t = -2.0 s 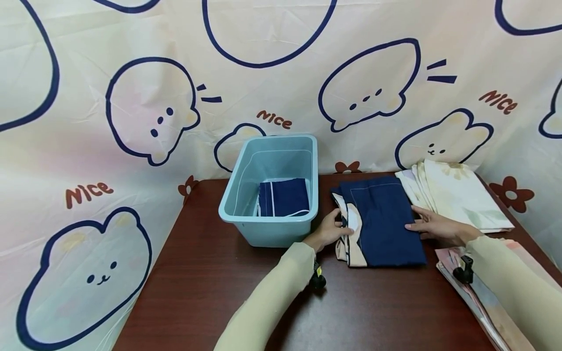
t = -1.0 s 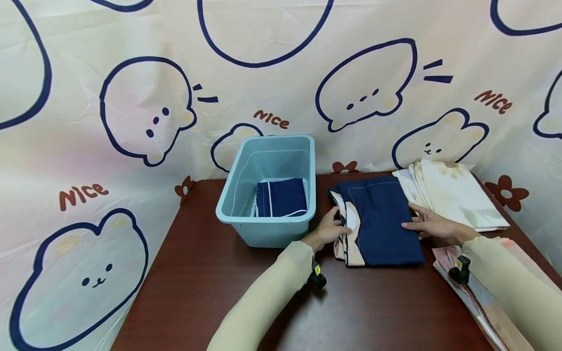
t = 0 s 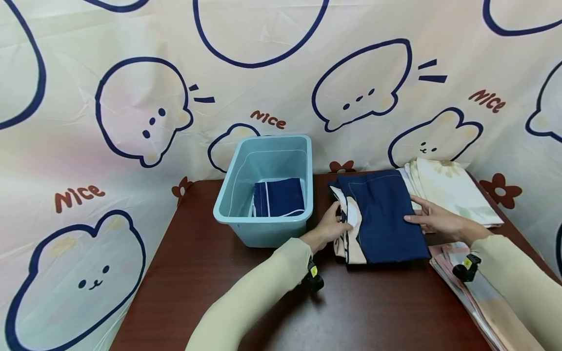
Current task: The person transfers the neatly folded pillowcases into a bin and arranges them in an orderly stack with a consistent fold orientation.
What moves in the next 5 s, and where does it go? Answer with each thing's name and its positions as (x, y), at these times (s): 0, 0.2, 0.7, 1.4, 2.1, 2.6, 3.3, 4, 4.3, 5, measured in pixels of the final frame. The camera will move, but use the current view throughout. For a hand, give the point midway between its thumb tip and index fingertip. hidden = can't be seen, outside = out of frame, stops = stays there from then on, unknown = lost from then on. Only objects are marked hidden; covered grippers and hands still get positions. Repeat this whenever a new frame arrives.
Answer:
navy pillowcase with cream print: (379, 217) (380, 216) (381, 217) (385, 214) (386, 206) (386, 199) (379, 190) (369, 181) (363, 178) (348, 177)
left hand: (341, 211) (342, 210) (344, 211) (347, 211) (346, 199) (345, 191) (337, 181) (330, 170) (323, 167) (309, 164)
right hand: (399, 205) (401, 205) (404, 205) (407, 202) (409, 193) (410, 185) (406, 174) (394, 164) (389, 162) (374, 161)

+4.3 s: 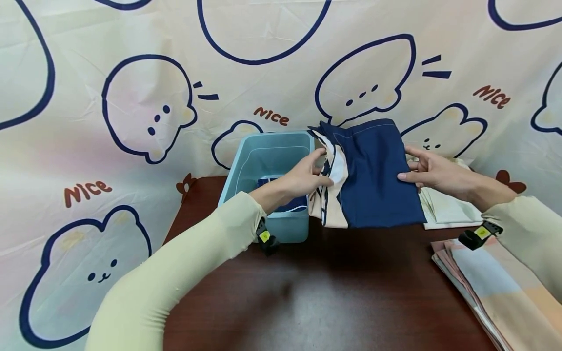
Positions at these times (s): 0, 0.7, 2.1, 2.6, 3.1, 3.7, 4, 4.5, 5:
navy pillowcase with cream print: (365, 175) (350, 174) (319, 171) (308, 172) (299, 172) (290, 171) (287, 172) (281, 170) (274, 167)
left hand: (325, 163) (312, 161) (279, 158) (271, 159) (262, 158) (255, 158) (253, 158) (247, 158) (242, 155)
right hand: (391, 159) (377, 158) (344, 156) (334, 157) (325, 157) (316, 156) (312, 157) (306, 156) (300, 152)

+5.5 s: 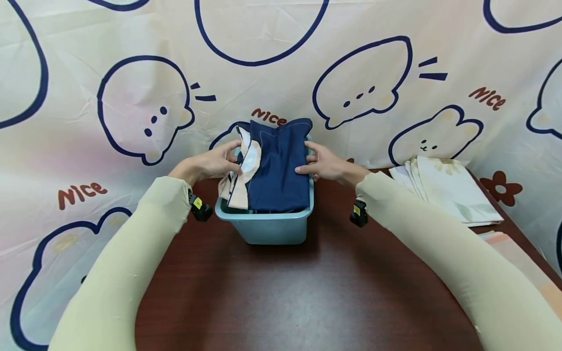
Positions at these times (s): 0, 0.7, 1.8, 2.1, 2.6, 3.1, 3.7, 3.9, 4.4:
navy pillowcase with cream print: (270, 168) (269, 172) (269, 175) (268, 176) (269, 177) (268, 176) (277, 191) stops
left hand: (238, 154) (239, 160) (242, 167) stops
right hand: (294, 154) (291, 158) (287, 164) stops

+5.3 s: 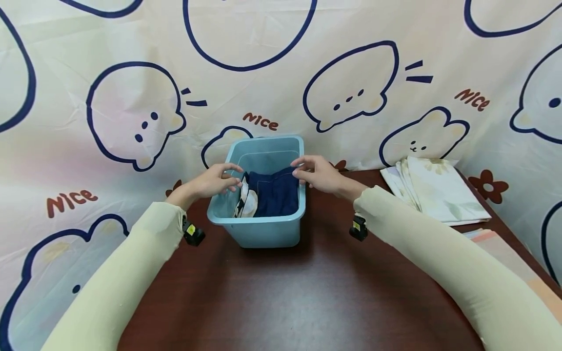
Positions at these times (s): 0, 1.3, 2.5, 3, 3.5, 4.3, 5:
left hand: (236, 175) (236, 184) (245, 198) (254, 201) (266, 204) (293, 202) (311, 199)
right hand: (286, 169) (309, 177) (329, 191) (337, 195) (345, 198) (365, 197) (378, 190)

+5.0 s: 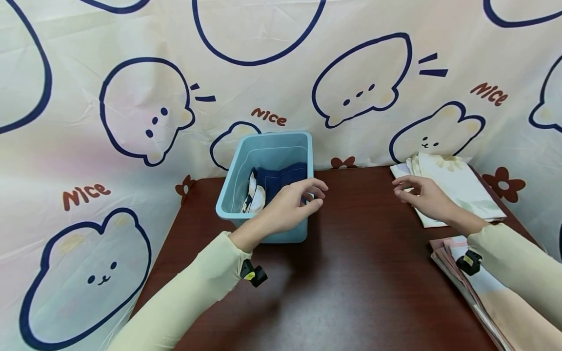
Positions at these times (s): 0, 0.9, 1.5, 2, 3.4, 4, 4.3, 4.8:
white floral pillowcase: (448, 188) (448, 188) (448, 188) (448, 188) (442, 188) (424, 193) (419, 194) (411, 196)
left hand: (320, 196) (345, 210) (357, 222) (355, 240) (347, 248) (344, 246) (343, 244) (343, 241)
right hand: (388, 188) (395, 184) (400, 187) (407, 191) (408, 199) (394, 202) (389, 204) (382, 207)

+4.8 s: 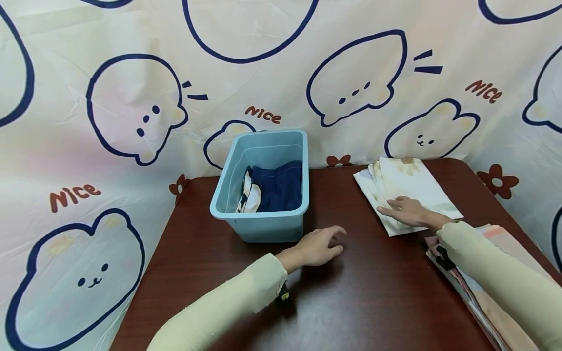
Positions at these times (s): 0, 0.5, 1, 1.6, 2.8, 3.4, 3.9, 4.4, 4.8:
white floral pillowcase: (407, 194) (403, 195) (398, 195) (392, 197) (393, 198) (388, 199) (383, 200) (379, 204) (379, 208)
left hand: (339, 240) (338, 235) (337, 232) (340, 233) (345, 225) (351, 220) (345, 216) (341, 208) (345, 215)
right hand: (378, 205) (373, 205) (368, 205) (363, 208) (420, 192) (410, 202) (402, 203) (398, 211) (399, 210)

